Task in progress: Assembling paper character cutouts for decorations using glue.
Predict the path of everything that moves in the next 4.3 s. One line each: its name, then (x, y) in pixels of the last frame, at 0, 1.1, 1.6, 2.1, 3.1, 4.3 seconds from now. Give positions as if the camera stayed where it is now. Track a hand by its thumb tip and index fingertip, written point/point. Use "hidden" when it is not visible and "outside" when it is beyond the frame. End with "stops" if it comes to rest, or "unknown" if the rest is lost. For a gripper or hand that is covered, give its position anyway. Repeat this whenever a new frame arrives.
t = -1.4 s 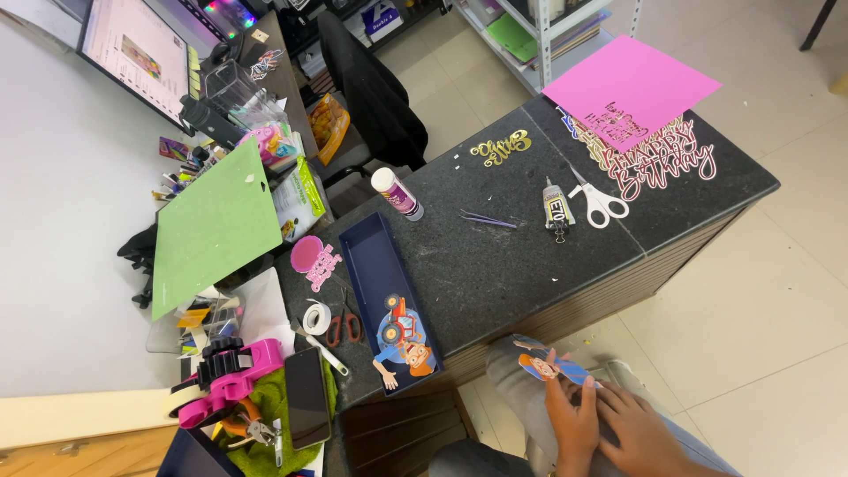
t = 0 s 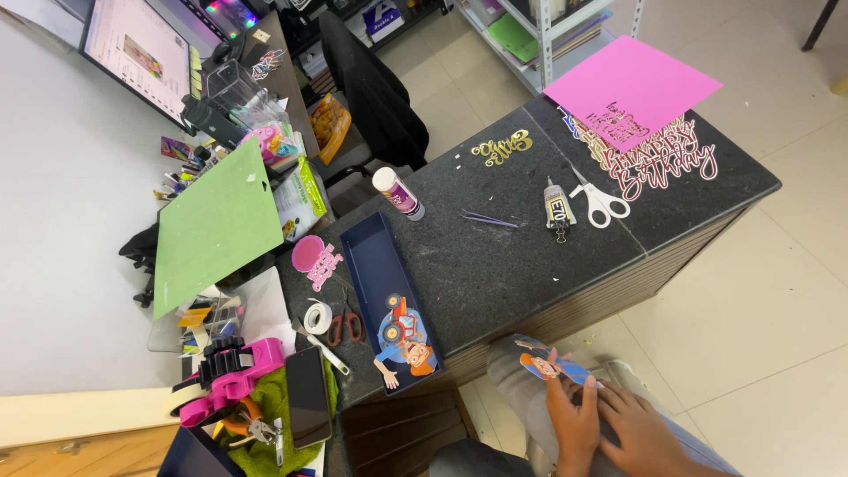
waving boy paper cutout: (558, 367) (577, 375) (563, 378) (550, 379) (584, 336) (581, 366)
left hand: (588, 376)/(555, 348) (606, 387)/(563, 360) (570, 398)/(582, 401) (547, 400)/(559, 408) (568, 352)/(571, 353) (572, 355)/(568, 361)
right hand: (589, 433)/(580, 390) (611, 385)/(606, 379) (585, 404)/(577, 399) (577, 397)/(569, 379) (603, 351)/(581, 315) (586, 342)/(581, 334)

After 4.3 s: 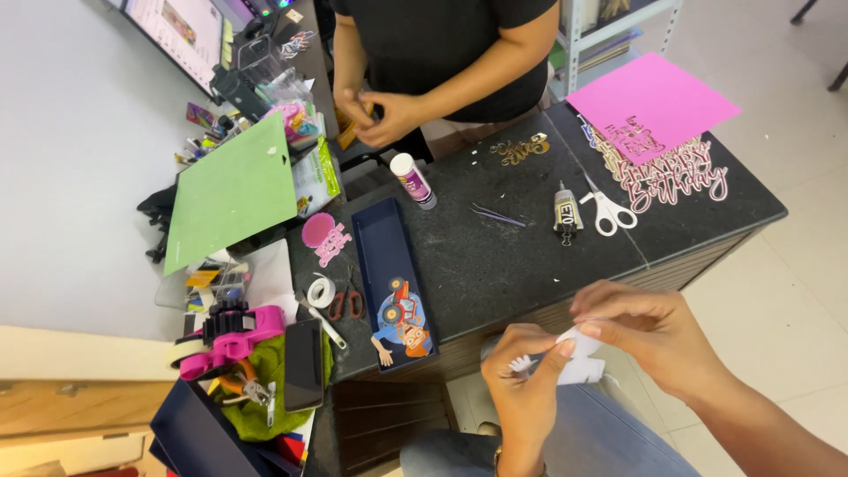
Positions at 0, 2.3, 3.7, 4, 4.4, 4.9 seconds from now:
waving boy paper cutout: (576, 351) (633, 302) (553, 322) (565, 310) (553, 307) (525, 327)
left hand: (570, 339)/(565, 344) (269, 386)/(234, 392) (490, 329)/(492, 328) (506, 334)/(497, 326) (532, 352)/(495, 322) (524, 331)/(530, 308)
right hand: (584, 330)/(580, 322) (626, 316)/(632, 314) (560, 339)/(559, 335) (569, 327)/(569, 321) (562, 331)/(567, 331) (585, 313)/(582, 286)

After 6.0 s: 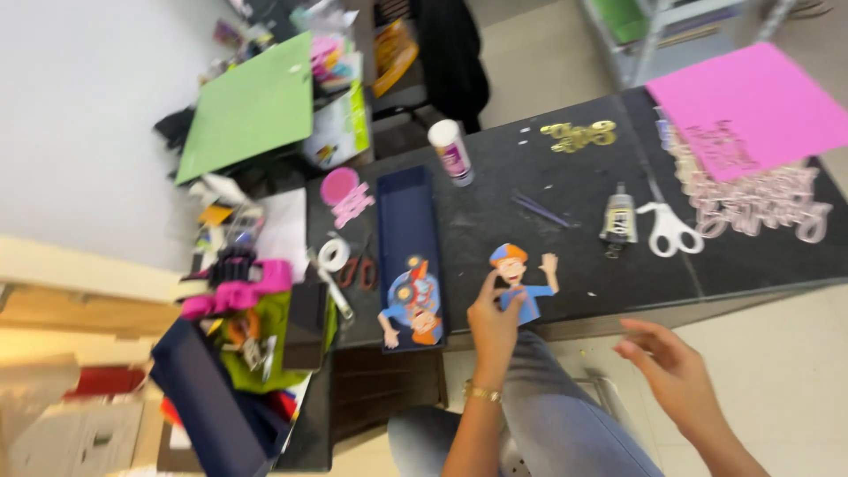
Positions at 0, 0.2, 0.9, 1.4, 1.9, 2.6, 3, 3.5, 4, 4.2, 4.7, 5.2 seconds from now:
waving boy paper cutout: (416, 322) (416, 322) (416, 322) (416, 322) (416, 322) (392, 313) (355, 313) (322, 317) (369, 314) (374, 306) (380, 296) (372, 291)
red tractor paper cutout: (415, 284) (415, 284) (415, 284) (415, 284) (415, 284) (405, 273) (351, 282) (306, 307) (350, 304) (352, 304) (362, 310) (359, 320)
round blue HAPPY cutout: (413, 294) (413, 294) (413, 294) (413, 294) (413, 294) (413, 294) (408, 298) (385, 264) (401, 197) (436, 190) (462, 240) (453, 235)
left hand: (523, 296)/(504, 272) (514, 292)/(484, 266) (383, 244)/(379, 237) (384, 246)/(390, 247) (409, 299)/(365, 282) (375, 298)/(363, 296) (328, 306)/(321, 307) (289, 330)/(285, 326) (334, 327)/(337, 315) (337, 327)/(340, 314) (358, 324)/(354, 323) (357, 327)/(352, 319)
right hand: (625, 346)/(624, 325) (638, 350)/(633, 337) (677, 361)/(670, 353) (675, 363)/(668, 359) (574, 329)/(570, 320) (424, 259)/(413, 253) (414, 304)/(402, 273) (383, 256)/(377, 251) (415, 211)/(420, 199) (450, 211)/(456, 218) (459, 257)/(465, 264) (454, 256)/(460, 258)

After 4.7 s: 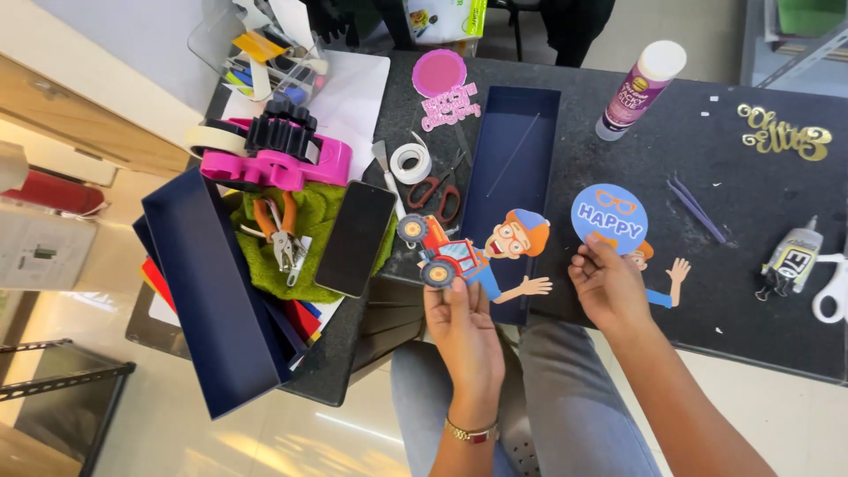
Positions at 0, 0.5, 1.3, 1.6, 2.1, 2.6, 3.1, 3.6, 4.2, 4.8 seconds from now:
waving boy paper cutout: (493, 254) (495, 251) (455, 259) (500, 264) (535, 241) (525, 260) stops
red tractor paper cutout: (439, 252) (437, 267) (410, 296) (451, 309) (506, 266) (537, 292) (544, 305) (541, 319) (586, 378) (631, 470)
round blue HAPPY cutout: (610, 220) (610, 213) (517, 239) (493, 251) stops
left hand: (455, 280)/(448, 275) (465, 289)/(455, 274) (453, 307)/(423, 291) (486, 320)/(469, 304) (497, 299)/(452, 275) (529, 332)/(535, 284) (535, 325)/(557, 334) (548, 326)/(554, 347) (582, 380)/(600, 367) outside
right hand: (590, 237)/(595, 248) (590, 236)/(600, 241) (543, 255)/(560, 235) (502, 290)/(500, 257) (547, 260)/(544, 254) (584, 314)/(570, 318) (571, 329)/(571, 339) (557, 325)/(556, 302) (604, 391)/(602, 386) outside

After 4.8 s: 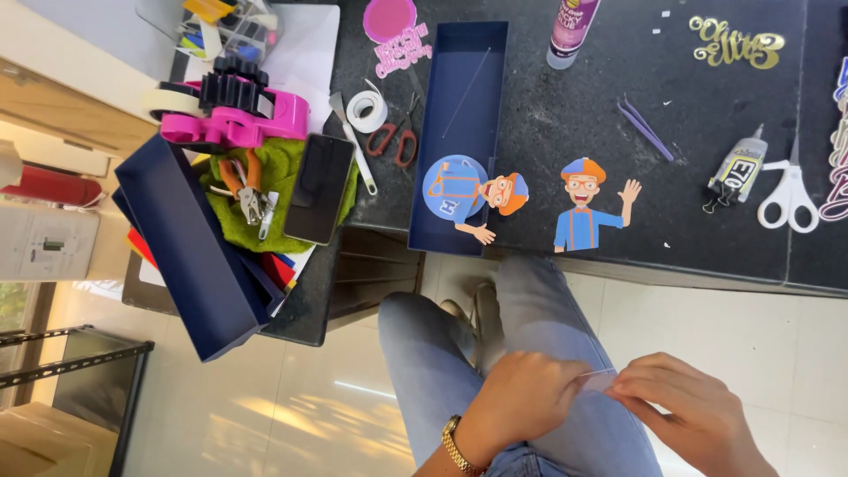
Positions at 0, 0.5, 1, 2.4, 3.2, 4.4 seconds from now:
waving boy paper cutout: (482, 191) (482, 191) (488, 190) (433, 186) (428, 195) (433, 189)
red tractor paper cutout: (596, 379) (428, 243) (444, 178) (402, 213) (416, 243) (415, 231)
left hand: (581, 378)/(579, 386) (418, 265)/(429, 241) (446, 191)/(449, 164) (412, 209)/(415, 200) (423, 233)/(416, 221) (424, 223)/(417, 204)
right hand: (614, 394)/(616, 391) (589, 391)/(572, 367) (516, 182)/(512, 171) (487, 198)/(498, 159) (498, 242)/(484, 241) (507, 224)/(516, 234)

